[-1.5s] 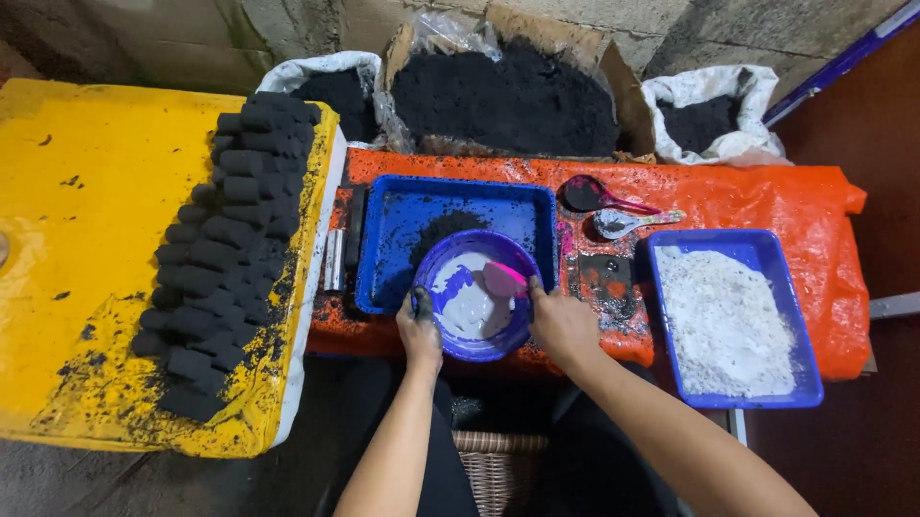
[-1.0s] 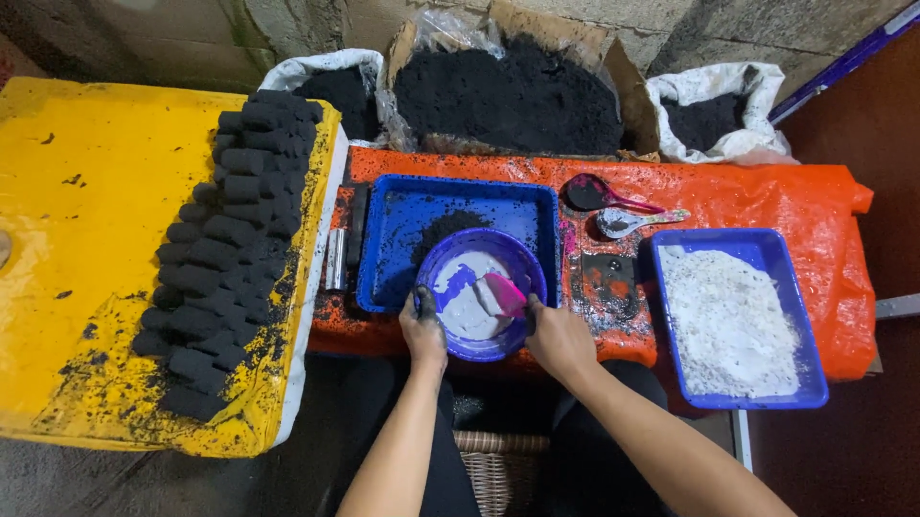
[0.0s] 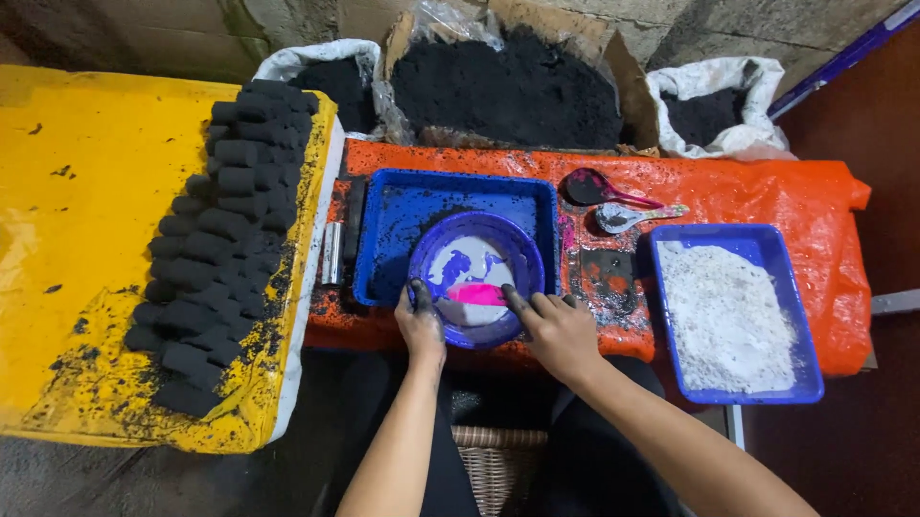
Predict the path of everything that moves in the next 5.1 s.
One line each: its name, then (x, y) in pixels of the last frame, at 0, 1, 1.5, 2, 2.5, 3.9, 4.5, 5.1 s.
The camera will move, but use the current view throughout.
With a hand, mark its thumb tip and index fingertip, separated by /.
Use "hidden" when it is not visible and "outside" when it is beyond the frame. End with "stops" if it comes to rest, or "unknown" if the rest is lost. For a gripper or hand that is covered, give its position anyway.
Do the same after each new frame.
round purple plastic bowl: (476, 280) (473, 280) (480, 283) (485, 282) (488, 285) (495, 293) stops
bright pink plastic spoon: (480, 294) (493, 296) (486, 312) (464, 289) (483, 255) (479, 315) (529, 275) (526, 298)
left hand: (424, 271)/(428, 267) (421, 268)/(424, 265) (428, 275)/(430, 274) (430, 277)/(439, 280) (433, 279)/(439, 279) (439, 281)/(441, 278) (447, 284)/(448, 279) (439, 283)/(438, 283)
right hand: (531, 329)/(512, 296) (538, 328)/(528, 306) (532, 338)/(514, 315) (504, 323)/(498, 310) (520, 297)/(506, 260) (521, 329)/(513, 324) (566, 314)/(561, 294) (559, 322)/(561, 309)

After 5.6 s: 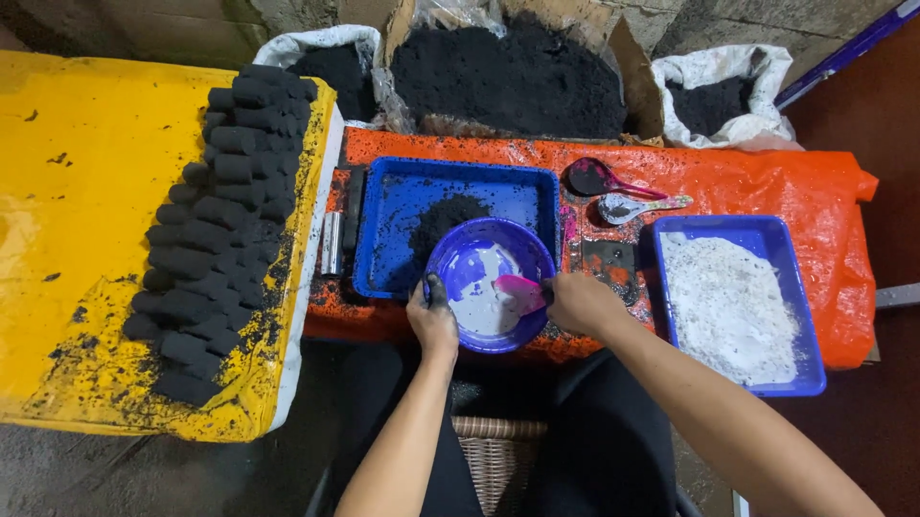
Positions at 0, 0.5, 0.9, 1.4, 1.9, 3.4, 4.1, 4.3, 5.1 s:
bright pink plastic spoon: (522, 292) (513, 294) (502, 295) (484, 299) (481, 322) (517, 264) (501, 308) (500, 303) (483, 307)
right hand: (552, 313)/(557, 309) (538, 312)/(538, 314) (526, 316)/(527, 316) (505, 341)/(504, 309) (532, 361)/(515, 334) (557, 325)/(551, 286) (558, 352)/(544, 325) (557, 326)/(537, 309) (529, 347)/(509, 309)

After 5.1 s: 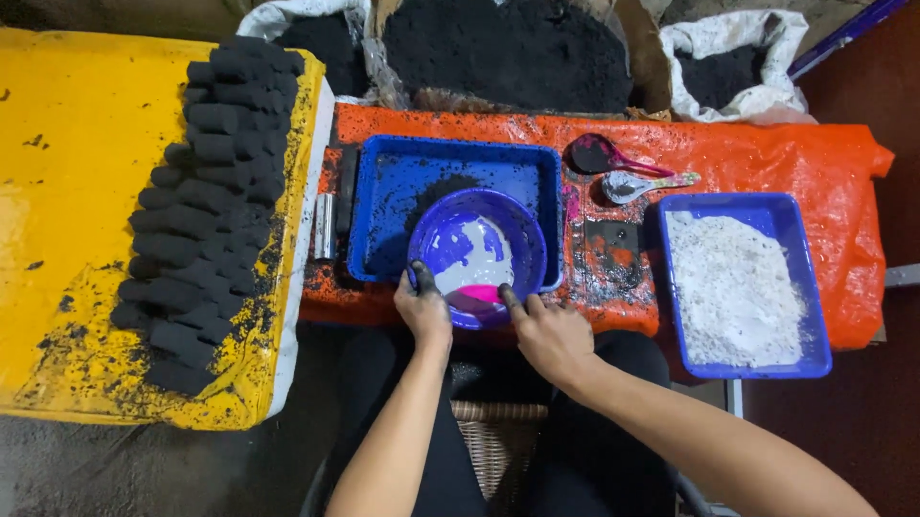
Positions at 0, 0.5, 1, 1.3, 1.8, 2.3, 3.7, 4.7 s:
round purple plastic bowl: (477, 258) (476, 267) (487, 280) (489, 284) (488, 285) (488, 286) (480, 283) (482, 276)
bright pink plastic spoon: (482, 294) (512, 259) (522, 289) (523, 296) (520, 298) (505, 297) (490, 273) (509, 284)
left hand: (420, 256)/(434, 259) (423, 251)/(429, 254) (434, 253)/(431, 260) (440, 257)/(437, 262) (439, 259)/(438, 263) (435, 260)/(434, 267) (426, 260)/(428, 262) (429, 255)/(438, 255)
right hand: (529, 335)/(509, 297) (545, 311)/(543, 279) (571, 290)/(564, 292) (559, 309)/(565, 312) (553, 316)/(558, 313) (532, 319)/(536, 316) (544, 317)/(528, 278) (567, 304)/(556, 284)

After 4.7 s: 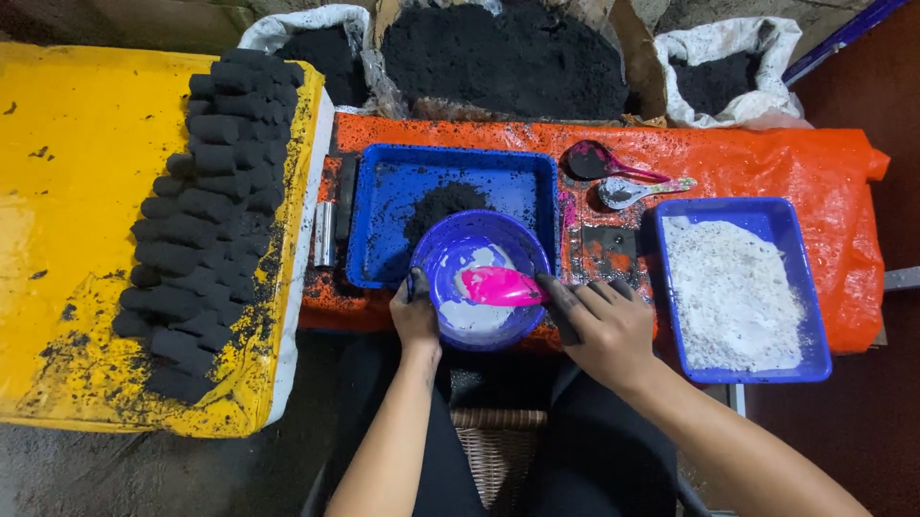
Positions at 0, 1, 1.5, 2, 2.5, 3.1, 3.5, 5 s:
round purple plastic bowl: (479, 280) (478, 278) (489, 241) (499, 223) (503, 230) stops
bright pink plastic spoon: (503, 287) (506, 284) (520, 248) (530, 213) (508, 247) (532, 224) (531, 245) (535, 237)
left hand: (426, 260)/(435, 259) (429, 256)/(435, 257) (437, 222)/(443, 221) (452, 206)/(454, 208) (451, 222)/(446, 209) (454, 226)/(447, 213) (455, 221)/(452, 210) (450, 226)/(444, 214)
right hand: (561, 306)/(550, 286) (575, 296)/(556, 286) (590, 263)/(570, 246) (579, 235)/(563, 216) (543, 298)/(534, 268) (561, 268)/(557, 229) (546, 291)/(551, 259) (556, 275)/(556, 245)

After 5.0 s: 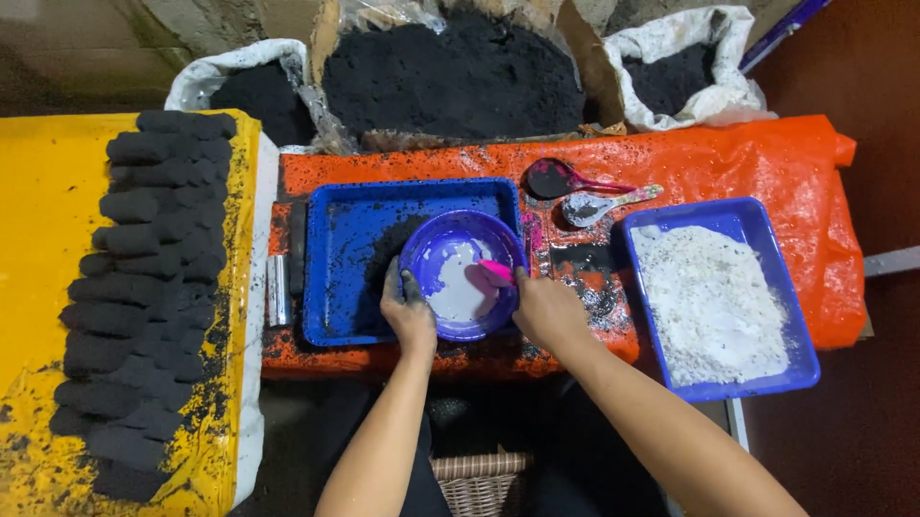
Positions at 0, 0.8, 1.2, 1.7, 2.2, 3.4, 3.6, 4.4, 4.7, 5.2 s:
bright pink plastic spoon: (497, 273) (489, 278) (478, 282) (475, 288) (476, 282) (467, 286) (471, 285) (485, 277) stops
right hand: (523, 312)/(520, 278) (520, 296)/(518, 296) (500, 298)/(503, 295) (488, 311)/(494, 315) (498, 304)/(490, 293) (527, 287)/(501, 280) (531, 283)/(502, 274) (548, 274)/(521, 266) (546, 275)/(516, 270) (554, 274)/(521, 264)

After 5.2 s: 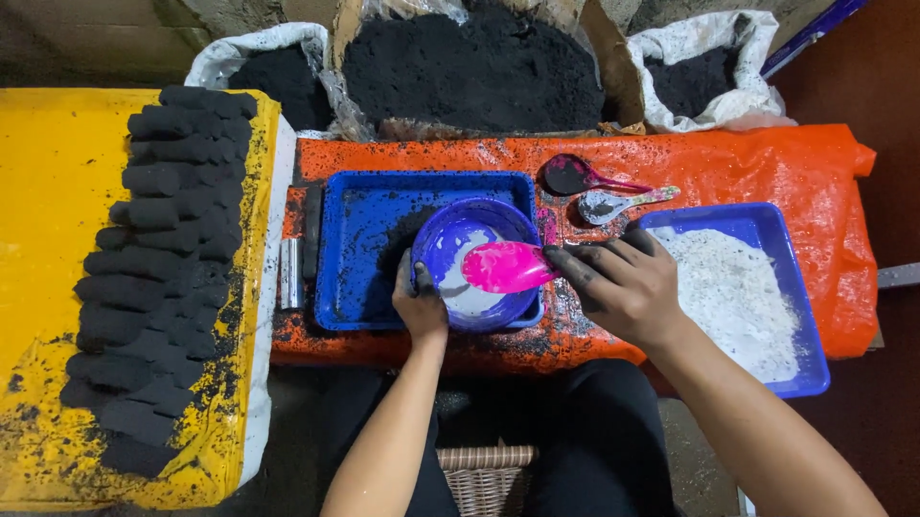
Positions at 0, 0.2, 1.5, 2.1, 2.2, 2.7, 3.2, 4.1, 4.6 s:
bright pink plastic spoon: (510, 267) (517, 260) (488, 274) (479, 309) (478, 310) (494, 289) (494, 269) (511, 262) (498, 260)
right hand: (578, 265)/(546, 253) (586, 258)/(557, 248) (528, 332)/(519, 282) (516, 366)/(506, 321) (519, 361)/(506, 316) (514, 332)/(516, 300) (527, 310)/(518, 274) (543, 297)/(535, 265) (538, 292)/(522, 258)

